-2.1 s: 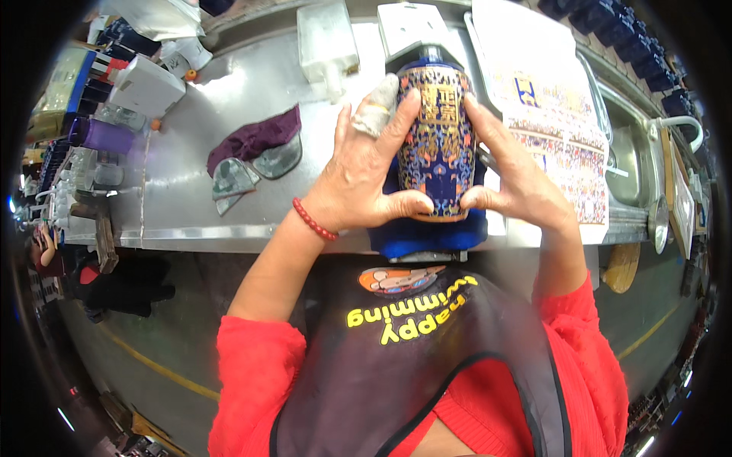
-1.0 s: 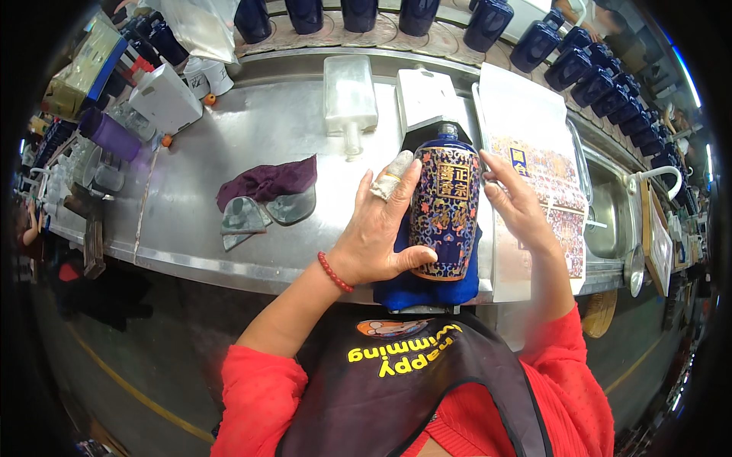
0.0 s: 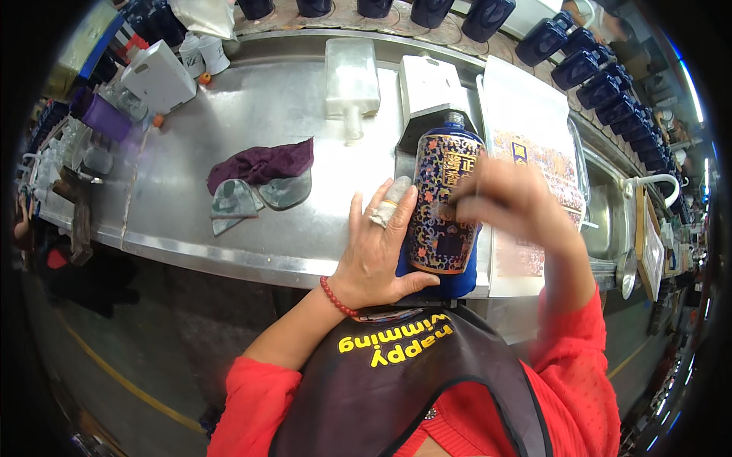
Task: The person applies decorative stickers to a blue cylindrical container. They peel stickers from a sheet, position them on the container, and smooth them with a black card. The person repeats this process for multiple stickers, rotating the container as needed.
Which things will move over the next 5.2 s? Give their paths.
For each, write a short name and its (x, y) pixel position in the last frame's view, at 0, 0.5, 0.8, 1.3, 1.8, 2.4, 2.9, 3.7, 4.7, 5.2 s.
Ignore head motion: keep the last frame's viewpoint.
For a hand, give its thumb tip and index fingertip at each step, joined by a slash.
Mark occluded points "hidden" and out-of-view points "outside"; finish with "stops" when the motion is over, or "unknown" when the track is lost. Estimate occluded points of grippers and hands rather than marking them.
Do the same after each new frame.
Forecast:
blue bottle with ornate patterned decal: (446, 199) (441, 198) (440, 199) (423, 195) (416, 190) (413, 186) (420, 197) (420, 198) (425, 167) (425, 167)
black smoothing card: (451, 209) (452, 199) (509, 169) (494, 196) hidden hidden hidden hidden hidden hidden
left hand: (437, 286)/(411, 189) (437, 248)/(429, 167) (442, 247)/(433, 158) (437, 272)/(454, 198) (424, 269)/(446, 215) (425, 267)/(452, 236) (455, 233)/(443, 151) (471, 226)/(462, 140) unknown
right hand: (450, 211)/(445, 195) (468, 212)/(451, 205) (504, 172)/(504, 165) (495, 208)/(496, 176) (442, 273)/(467, 224) (441, 267)/(463, 224) (440, 278)/(464, 223) (442, 276)/(463, 218) unknown

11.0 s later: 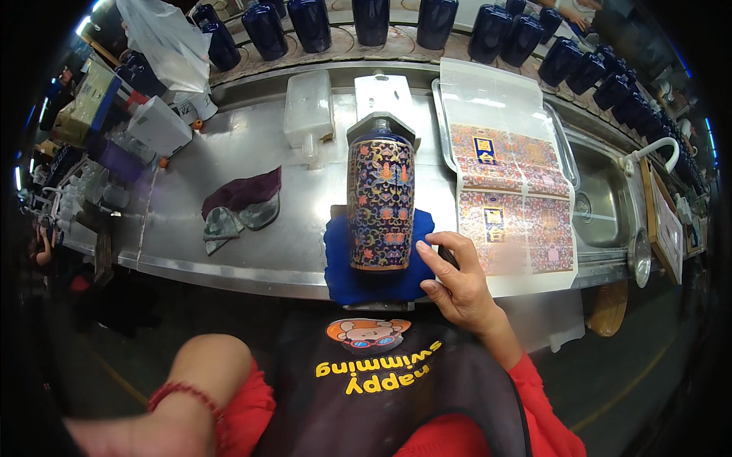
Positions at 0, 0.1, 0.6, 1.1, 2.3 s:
black smoothing card: (448, 257) (438, 265) (430, 274) (427, 267) (435, 215)
right hand: (421, 282)/(418, 245) (417, 292)/(412, 255) (405, 295)/(398, 265) (405, 295)/(405, 254) (403, 244)/(417, 195)

